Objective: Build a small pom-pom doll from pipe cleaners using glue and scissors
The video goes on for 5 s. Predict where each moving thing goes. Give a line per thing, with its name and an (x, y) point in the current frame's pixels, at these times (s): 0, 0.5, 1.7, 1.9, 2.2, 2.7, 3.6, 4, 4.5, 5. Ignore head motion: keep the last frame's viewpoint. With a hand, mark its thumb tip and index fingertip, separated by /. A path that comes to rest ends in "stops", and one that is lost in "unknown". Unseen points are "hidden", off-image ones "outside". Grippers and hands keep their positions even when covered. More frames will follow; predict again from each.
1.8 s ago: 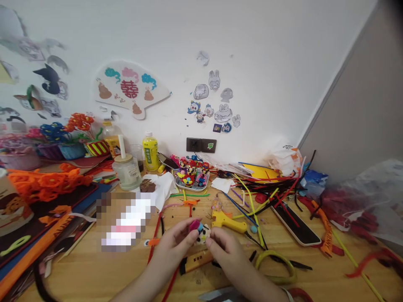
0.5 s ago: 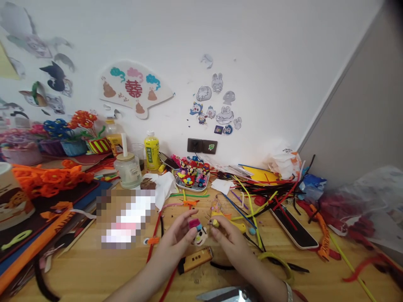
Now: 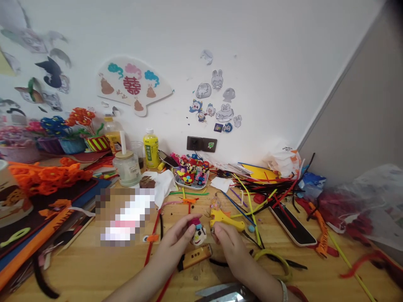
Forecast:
small pom-pom doll with pink and blue body: (198, 232) (198, 234) (197, 231) (197, 231) (198, 231) (197, 233) (198, 241) (199, 230) (196, 221) (200, 226)
left hand: (198, 225)/(202, 217) (199, 226)/(202, 218) (197, 224)/(198, 217) (197, 224)/(198, 216) (198, 224)/(198, 217) (198, 225)/(199, 218) (201, 230)/(204, 224) (200, 226)/(197, 222) (195, 219)/(189, 219) (200, 226)/(194, 222)

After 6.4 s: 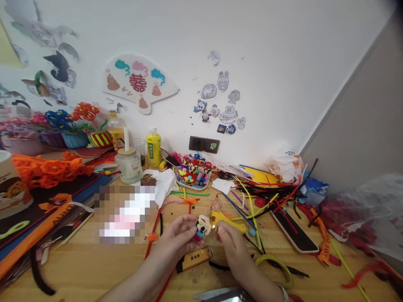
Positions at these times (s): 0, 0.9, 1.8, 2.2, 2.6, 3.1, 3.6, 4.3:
right hand: (220, 227)/(221, 241) (219, 231)/(215, 242) (216, 231)/(217, 246) (218, 228)/(219, 243) (221, 224)/(222, 240) (214, 228)/(213, 233) (205, 241)/(206, 237) (205, 239)/(206, 237)

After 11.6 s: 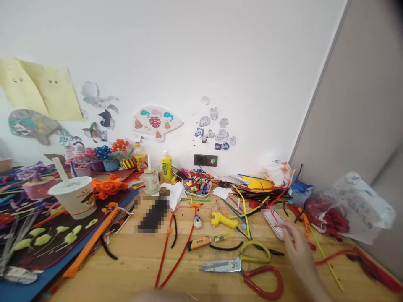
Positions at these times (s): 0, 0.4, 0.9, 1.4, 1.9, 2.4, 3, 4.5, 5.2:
small pom-pom doll with pink and blue body: (197, 221) (197, 219) (208, 181) (208, 179) (211, 180) (216, 180) (211, 178) stops
left hand: (202, 280)/(207, 271) (200, 228)/(201, 213) (207, 189)/(212, 174) (205, 185)/(210, 172) (211, 189)/(210, 174) (215, 192)/(218, 174) (212, 185)/(214, 172) stops
right hand: (281, 228)/(276, 224) (216, 199)/(211, 196) (213, 181)/(207, 184) (215, 185)/(212, 183) (215, 181)/(215, 185) (214, 179)/(211, 186) (216, 184)/(213, 184) (218, 185)/(215, 186) (217, 183)/(216, 185)

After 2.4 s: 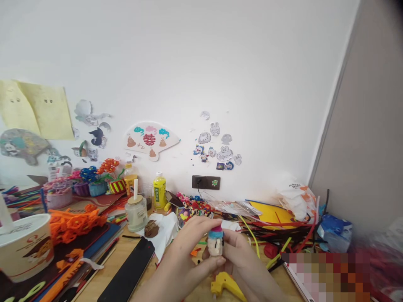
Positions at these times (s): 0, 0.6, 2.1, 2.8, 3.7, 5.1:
small pom-pom doll with pink and blue body: (215, 241) (208, 236) (211, 240) stops
left hand: (215, 257)/(220, 225) (210, 243)/(213, 223) (209, 242)/(217, 223) (209, 242)/(217, 224) (208, 243)/(216, 225) (210, 246)/(217, 223)
right hand: (213, 237)/(210, 243) (216, 242)/(212, 241) (219, 245)/(215, 246) (217, 243)/(217, 246) (218, 248)/(215, 255) (220, 245)/(217, 252)

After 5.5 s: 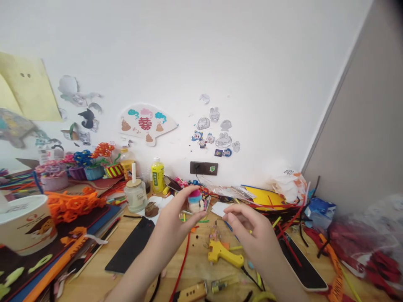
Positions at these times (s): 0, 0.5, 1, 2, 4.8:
small pom-pom doll with pink and blue body: (196, 201) (186, 196) (185, 193) (203, 203) (163, 186)
translucent yellow lighter: (224, 284) hidden hidden (228, 209) hidden
left hand: (202, 210)/(198, 189) (194, 204)/(190, 183) (192, 202)/(187, 181) (212, 211)/(203, 192) (174, 194)/(162, 175)
right hand: (228, 215)/(222, 217) outside/(207, 284) (208, 282)/(205, 281) (230, 205)/(221, 206) unknown

